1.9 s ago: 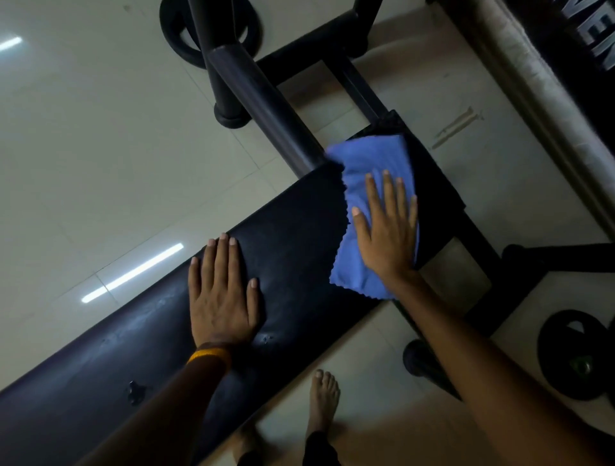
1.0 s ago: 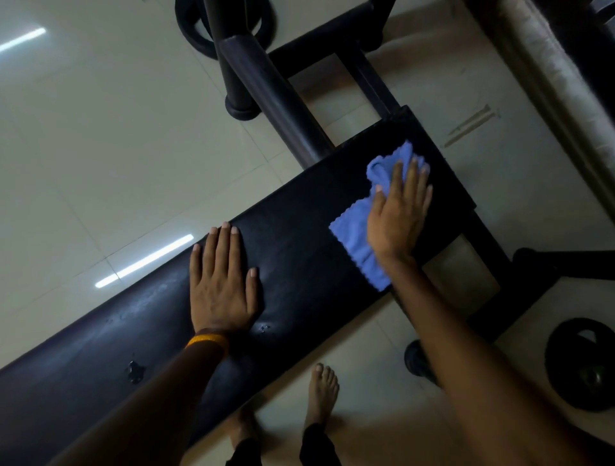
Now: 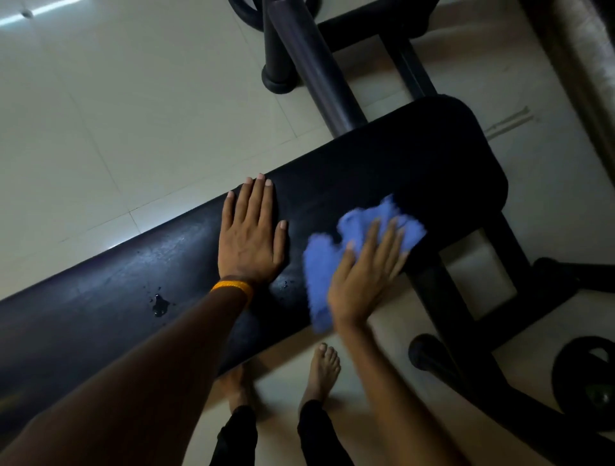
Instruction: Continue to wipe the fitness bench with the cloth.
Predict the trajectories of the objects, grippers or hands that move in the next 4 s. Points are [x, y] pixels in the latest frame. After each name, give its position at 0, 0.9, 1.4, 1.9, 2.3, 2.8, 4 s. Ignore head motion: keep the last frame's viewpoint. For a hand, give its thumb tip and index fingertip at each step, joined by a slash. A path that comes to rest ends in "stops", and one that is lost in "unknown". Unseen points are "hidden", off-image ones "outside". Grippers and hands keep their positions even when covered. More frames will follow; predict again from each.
blue cleaning cloth: [354, 255] [271, 224] [299, 261] [294, 248] [272, 230] [277, 191] [233, 254]
left hand: [281, 220]/[263, 181] [227, 220]/[202, 200] [228, 220]/[203, 198] [210, 231]/[179, 200] [139, 331]/[94, 298] stops
right hand: [356, 239]/[381, 221] [256, 213]/[256, 186] [297, 258]/[296, 220] [289, 240]/[289, 203] [262, 220]/[259, 187] [269, 193]/[274, 164] [209, 243]/[219, 207]

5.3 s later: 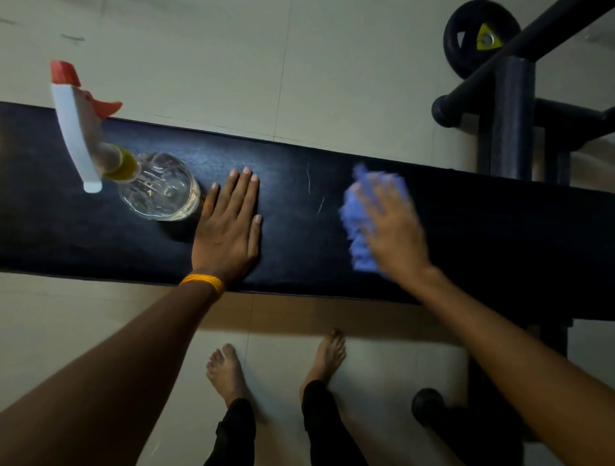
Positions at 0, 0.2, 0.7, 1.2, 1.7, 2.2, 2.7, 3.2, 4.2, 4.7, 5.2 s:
blue cleaning cloth: [373, 217] [394, 200] [441, 241] [459, 225] [475, 204] [348, 236] [317, 238] [307, 184] [304, 201] [221, 182] [330, 212]
left hand: [255, 213]/[249, 174] [257, 214]/[250, 175] [376, 213]/[365, 171] [372, 215]/[366, 170] [371, 214]/[364, 171] [287, 236]/[266, 199] [251, 249]/[228, 210] [182, 272]/[166, 240] [134, 211]/[101, 174] stops
right hand: [363, 214]/[363, 183] [379, 193]/[398, 171] [424, 235]/[443, 209] [439, 225]/[458, 200] [456, 202]/[473, 184] [332, 251]/[331, 216] [311, 238]/[303, 207] [295, 173]/[308, 147] [284, 203]/[308, 178] [208, 196]/[207, 159] [316, 209]/[336, 187]

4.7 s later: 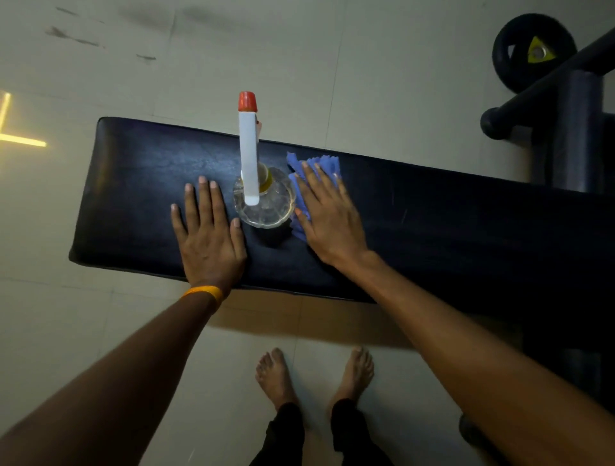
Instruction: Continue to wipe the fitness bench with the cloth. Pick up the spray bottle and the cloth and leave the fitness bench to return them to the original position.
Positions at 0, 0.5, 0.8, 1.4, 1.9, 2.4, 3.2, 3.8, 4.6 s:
blue cleaning cloth: [311, 192] [412, 223] [364, 274] [464, 285] hidden hidden hidden hidden hidden
clear spray bottle with white and red head: [258, 181] [258, 181] [258, 181] [340, 228] hidden hidden hidden hidden hidden
left hand: [232, 218]/[207, 184] [234, 216]/[208, 184] [240, 227]/[205, 182] [369, 174]/[356, 160] unknown
right hand: [299, 205]/[299, 171] [400, 220]/[419, 199] [369, 287]/[362, 269] [479, 257]/[481, 261] unknown

